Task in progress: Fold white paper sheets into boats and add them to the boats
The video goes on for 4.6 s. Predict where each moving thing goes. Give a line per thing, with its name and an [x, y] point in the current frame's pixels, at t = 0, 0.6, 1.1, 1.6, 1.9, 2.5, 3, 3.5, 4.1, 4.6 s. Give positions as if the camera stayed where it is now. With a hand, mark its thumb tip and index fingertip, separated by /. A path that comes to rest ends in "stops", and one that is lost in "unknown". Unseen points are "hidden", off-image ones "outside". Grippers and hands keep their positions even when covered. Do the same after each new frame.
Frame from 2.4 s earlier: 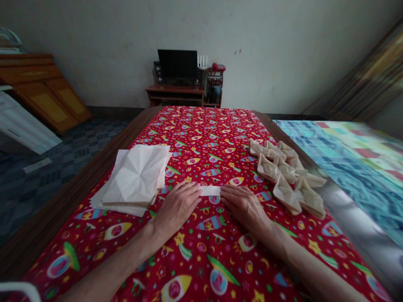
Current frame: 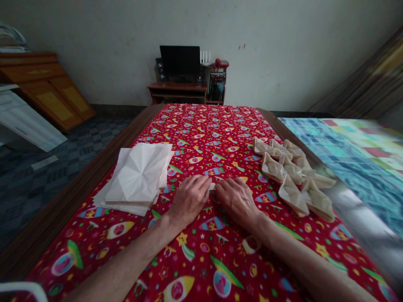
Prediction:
white folded paper boat: [212, 187] [210, 189] [213, 190] [215, 191] [212, 192] [212, 192] [212, 195] [211, 196] [213, 188] [213, 188]
left hand: [209, 191]/[214, 182] [207, 191]/[210, 185] [211, 193]/[209, 195] [212, 196]/[211, 195] [207, 194]/[204, 179] [198, 189]/[202, 186] [204, 192]/[209, 184] [204, 190]/[209, 181] [208, 191]/[211, 189] [212, 195]/[214, 193]
right hand: [218, 192]/[218, 195] [219, 195]/[214, 192] [218, 195]/[214, 190] [220, 193]/[217, 188] [223, 196]/[218, 191] [229, 196]/[228, 197] [226, 200]/[223, 202] [216, 197]/[214, 193] [221, 189]/[215, 190] [220, 193]/[216, 202]

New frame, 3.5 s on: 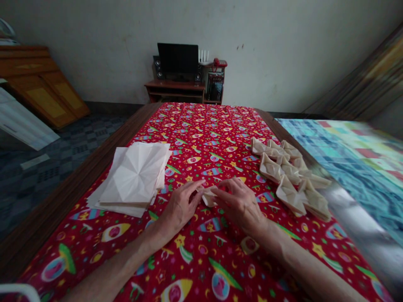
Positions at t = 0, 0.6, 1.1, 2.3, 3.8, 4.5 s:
white folded paper boat: [210, 196] [211, 189] [212, 189] [295, 184] [296, 194] [292, 193]
left hand: [203, 191]/[207, 181] [207, 191]/[210, 190] [210, 196]/[212, 194] [212, 207]/[219, 204] [290, 204]/[291, 205] [290, 204]/[289, 207]
right hand: [215, 197]/[213, 193] [220, 190]/[213, 191] [219, 194]/[215, 202] [308, 186]/[303, 186] [307, 189]/[300, 191] [292, 192]/[293, 200]

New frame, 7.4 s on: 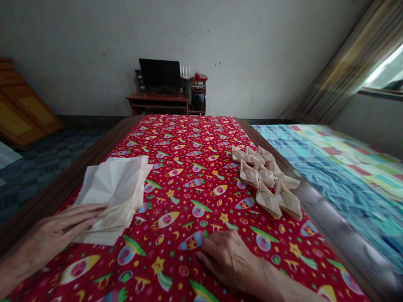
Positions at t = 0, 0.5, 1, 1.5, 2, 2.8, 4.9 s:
creased white paper sheet: [113, 190] [114, 190] [111, 187] [184, 206] [190, 203] [190, 201] [104, 172]
creased white paper sheet: hidden hidden hidden hidden [190, 230] [188, 231] [201, 207]
left hand: [94, 217]/[102, 217] [102, 217]/[105, 214] [85, 205]/[86, 201] [187, 232]/[194, 233] [167, 217]/[178, 216] [166, 213]/[176, 212] [69, 210]/[80, 190]
right hand: [201, 255]/[207, 258] [201, 255]/[208, 259] [202, 254]/[207, 259] [213, 233]/[199, 214] [217, 227]/[209, 205] [225, 228]/[218, 211] [226, 223]/[211, 213]

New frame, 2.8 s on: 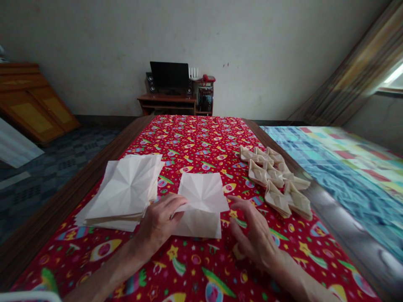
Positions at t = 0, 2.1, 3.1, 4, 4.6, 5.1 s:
creased white paper sheet: [201, 196] [125, 166] [131, 185] stops
creased white paper sheet: [200, 224] [211, 203] [213, 203] [211, 200] [211, 199] [212, 196]
left hand: [179, 206]/[188, 205] [98, 197]/[106, 181] [194, 212]/[196, 215] [192, 202]/[188, 206] [193, 198]/[187, 206] [218, 218]/[224, 199]
right hand: [234, 223]/[228, 206] [235, 219]/[220, 209] [232, 216]/[224, 219] [229, 201]/[237, 212] [229, 197]/[235, 207] [229, 198]/[234, 206]

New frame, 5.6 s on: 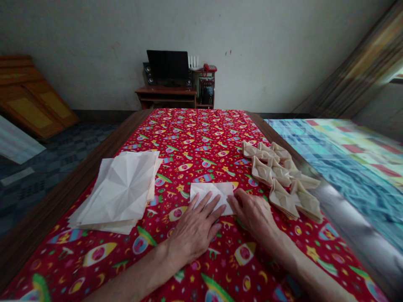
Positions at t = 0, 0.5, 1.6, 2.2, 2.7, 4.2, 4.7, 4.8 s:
left hand: [221, 226]/[227, 208] [217, 229]/[222, 207] [213, 211]/[211, 189] [202, 224]/[207, 202] [198, 212]/[203, 209] [192, 203]/[195, 188] [193, 201]/[198, 192] [193, 201]/[198, 194]
right hand: [233, 197]/[236, 202] [218, 246]/[217, 210] [223, 207]/[222, 187] [209, 226]/[204, 216] [210, 217]/[204, 215] [221, 201]/[228, 212] [220, 199]/[225, 206] [219, 199]/[225, 206]

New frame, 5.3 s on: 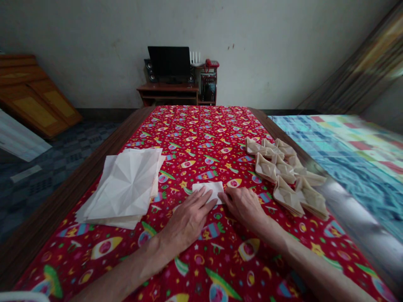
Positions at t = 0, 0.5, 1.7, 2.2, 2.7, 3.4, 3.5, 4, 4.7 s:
left hand: [206, 212]/[218, 201] [208, 217]/[220, 204] [209, 212]/[213, 197] [199, 206]/[203, 191] [193, 201]/[199, 181] [199, 208]/[212, 192] [204, 211]/[213, 203] [207, 219]/[213, 217] [205, 203]/[201, 209]
right hand: [222, 194]/[229, 200] [222, 193]/[229, 202] [214, 213]/[209, 199] [225, 200]/[221, 191] [222, 201]/[225, 205] [224, 203]/[222, 209] [223, 206]/[222, 211] [227, 214]/[221, 216] [227, 211]/[227, 215]

